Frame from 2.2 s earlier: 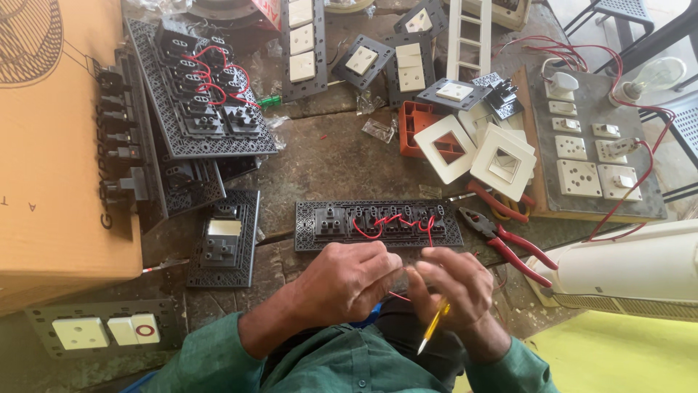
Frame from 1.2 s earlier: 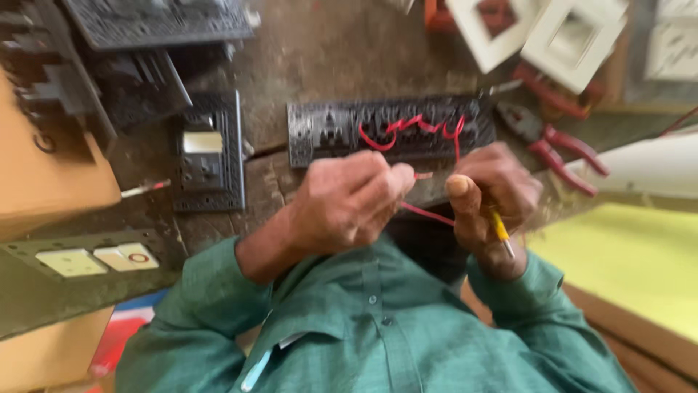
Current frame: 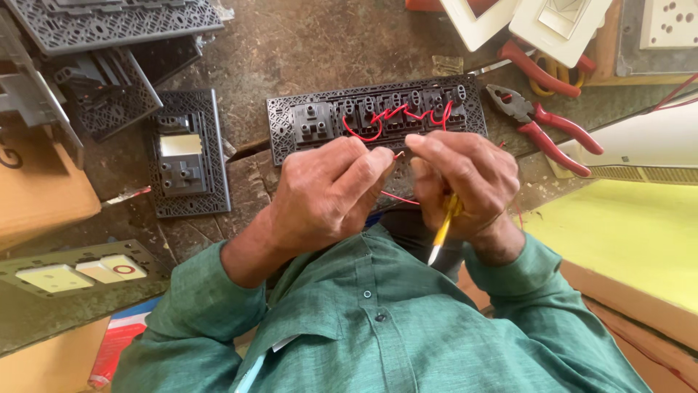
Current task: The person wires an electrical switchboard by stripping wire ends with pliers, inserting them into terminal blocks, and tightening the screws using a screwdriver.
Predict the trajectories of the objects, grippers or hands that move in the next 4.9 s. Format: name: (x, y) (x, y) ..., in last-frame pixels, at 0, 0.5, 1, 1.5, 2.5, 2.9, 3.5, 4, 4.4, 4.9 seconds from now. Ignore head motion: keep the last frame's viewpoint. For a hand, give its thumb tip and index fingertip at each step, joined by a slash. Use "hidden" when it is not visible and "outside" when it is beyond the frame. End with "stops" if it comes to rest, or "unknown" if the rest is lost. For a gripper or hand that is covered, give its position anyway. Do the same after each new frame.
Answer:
yellow screwdriver: (445, 228) (435, 226) (407, 157) (387, 164) (395, 134) (385, 130) (337, 145) (347, 146) (379, 135) (339, 143)
long black switchboard with red wire loops: (376, 118) (376, 118) (376, 118) (363, 140) (340, 147) stops
long red wire: (399, 198) (399, 199) (389, 202) (353, 207) (362, 207) stops
left hand: (388, 171)/(392, 152) (392, 171)/(388, 157) (347, 157)/(349, 148) (295, 163)/(296, 155) (331, 192)/(329, 173) (333, 192)/(331, 173) (337, 195)/(333, 174) (335, 195)/(332, 172) (334, 195)/(330, 170) (329, 197)/(327, 171)
right hand: (419, 165)/(422, 141) (410, 154)/(404, 150) (371, 152)/(392, 80) (383, 180)/(372, 116) (387, 136)/(393, 110) (374, 132)/(379, 106) (351, 153)/(349, 135) (370, 159)/(356, 135) (384, 173)/(377, 143) (381, 179)/(347, 141)

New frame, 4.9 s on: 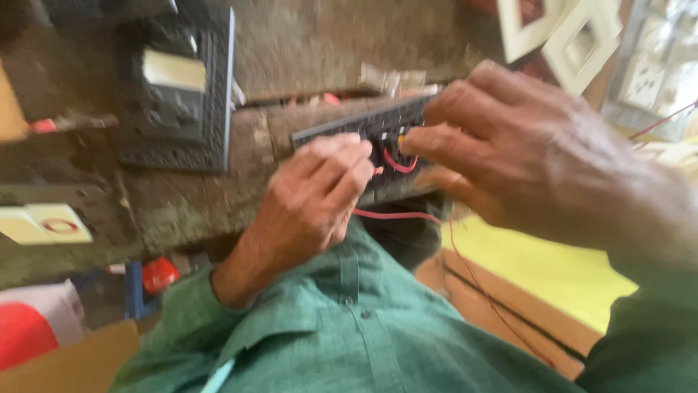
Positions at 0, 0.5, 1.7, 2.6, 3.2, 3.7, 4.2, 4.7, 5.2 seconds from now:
yellow screwdriver: (404, 141) (455, 131) (471, 132) (417, 140) (447, 136) (478, 163) (450, 149) (423, 164) (430, 155)
long black switchboard with red wire loops: (395, 144) (403, 159) (396, 156) (396, 156) (388, 161) (389, 157) (391, 160) (387, 160) (385, 160)
long red wire: (395, 215) (414, 230) (370, 237) (390, 224) (384, 231) (378, 225) stops
left hand: (354, 193)/(366, 166) (363, 185)/(369, 169) (306, 165)/(302, 155) (364, 166)/(363, 152) (363, 163)/(359, 156) (356, 162)/(354, 155) (359, 168)/(356, 160) stops
right hand: (440, 190)/(418, 141) (450, 172)/(418, 143) (457, 126)/(465, 97) (377, 138)/(392, 131) (404, 136)/(416, 121) (499, 144)/(517, 104) (427, 153)/(467, 121) (385, 167)/(413, 122) (394, 166)/(442, 110)

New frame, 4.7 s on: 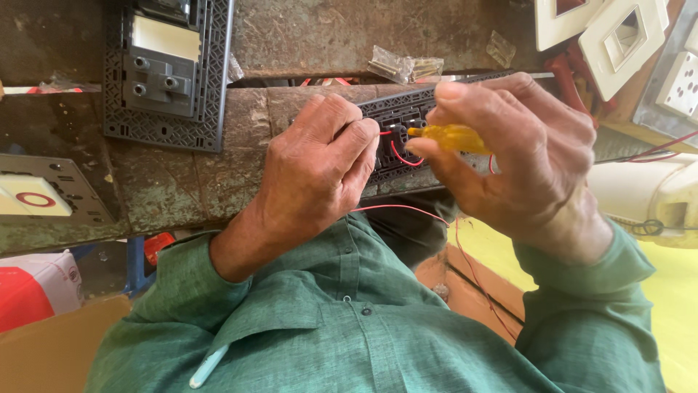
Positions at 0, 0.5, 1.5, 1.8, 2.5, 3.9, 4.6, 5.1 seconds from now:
yellow screwdriver: (453, 136) (462, 128) (431, 128) (439, 116) (431, 131) (417, 127) (484, 66) hidden
long black switchboard with red wire loops: (410, 133) (408, 134) (393, 143) (400, 137) (415, 135) (409, 139) (424, 126) (424, 126)
long red wire: (398, 206) (395, 206) (394, 219) (402, 227) (405, 239) (402, 246) (406, 243) (381, 204)
left hand: (375, 143)/(374, 133) (374, 143)/(372, 133) (366, 139)/(366, 133) (368, 145)/(368, 135) (369, 149)/(368, 139) (369, 148)/(368, 144) (368, 151)/(363, 139) (337, 164)/(332, 151)
right hand: (407, 139)/(449, 84) (417, 140)/(484, 73) (413, 139)/(461, 78) (407, 134)/(452, 55) (418, 169)/(465, 98) (417, 152)/(437, 95) (478, 88)/(534, 24) unknown

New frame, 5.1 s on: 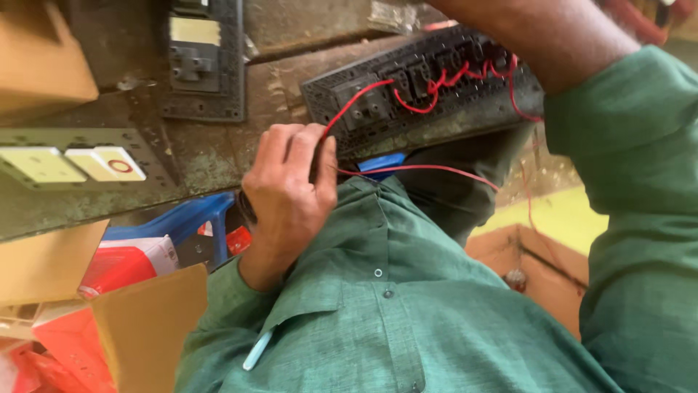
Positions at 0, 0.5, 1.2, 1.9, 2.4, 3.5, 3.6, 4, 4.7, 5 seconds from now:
red-handled pliers: hidden hidden (574, 90) (514, 151) (433, 172) (375, 151) (377, 153) (378, 162) (375, 158) (376, 147)
long red wire: (376, 169) (383, 156) (395, 159) (372, 167) (348, 171) (350, 129) (354, 130) (354, 131) (347, 164) (352, 155)
left hand: (328, 138)/(319, 126) (320, 126)/(311, 109) (335, 134)/(328, 119) (315, 128)/(309, 106) (313, 144)/(315, 131) (336, 155)/(330, 149) (337, 153)/(333, 148) (339, 155)/(338, 154) (335, 157)/(330, 155) (352, 175)/(349, 179)

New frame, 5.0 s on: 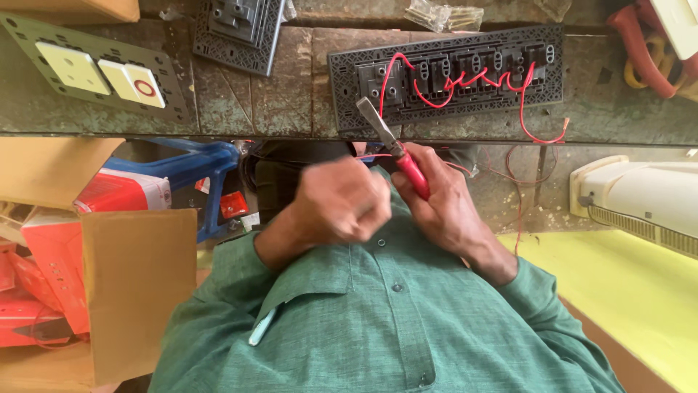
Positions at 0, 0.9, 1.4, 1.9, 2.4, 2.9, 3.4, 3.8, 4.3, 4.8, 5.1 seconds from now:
yellow screwdriver: outside outside outside outside outside outside outside outside outside outside (588, 47)
red-handled pliers: (398, 152) (480, 154) (502, 147) (507, 146) (509, 147) (514, 142) (668, 98) (668, 75) outside outside outside
long red wire: (374, 155) (430, 154) (459, 150) (429, 125) (440, 143) (432, 152) (441, 146) (465, 141) (457, 171) (436, 194) (435, 200)
left hand: (371, 176)/(368, 179) (433, 115)/(439, 94) (455, 125)/(461, 110) (454, 125)/(451, 122) (440, 135)/(448, 122) (431, 115)/(421, 129) (419, 94)/(418, 98) (428, 116)/(435, 104) (431, 158)/(436, 144) (418, 162)/(424, 149) (418, 168)/(427, 153)
right hand: (398, 185)/(401, 154) (452, 194)/(436, 175) (448, 182)/(473, 128) (447, 175)/(488, 124) (451, 191)/(477, 131) (460, 190)/(457, 143) (566, 151)/(605, 106) (599, 116)/(661, 78) outside outside (571, 73)/(587, 40)

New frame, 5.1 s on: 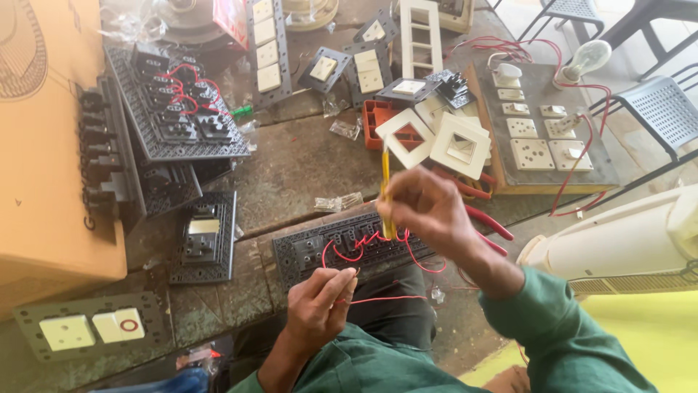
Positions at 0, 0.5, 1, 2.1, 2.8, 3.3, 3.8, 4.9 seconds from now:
yellow screwdriver: (386, 196) (378, 322) (395, 280) hidden (397, 318) (401, 298) (394, 318) (396, 318)
long red wire: (373, 299) (359, 305) (365, 304) stops
left hand: (355, 284)/(353, 271) (350, 292)/(351, 280) (354, 300)/(360, 283) (357, 299)/(362, 283) stops
right hand: (387, 207)/(388, 194) (372, 292)/(355, 281) (371, 285)/(377, 288) (375, 276)/(389, 292) (372, 287)/(371, 278) (373, 278)/(389, 279) (372, 287)/(369, 276) (374, 286)/(371, 275)

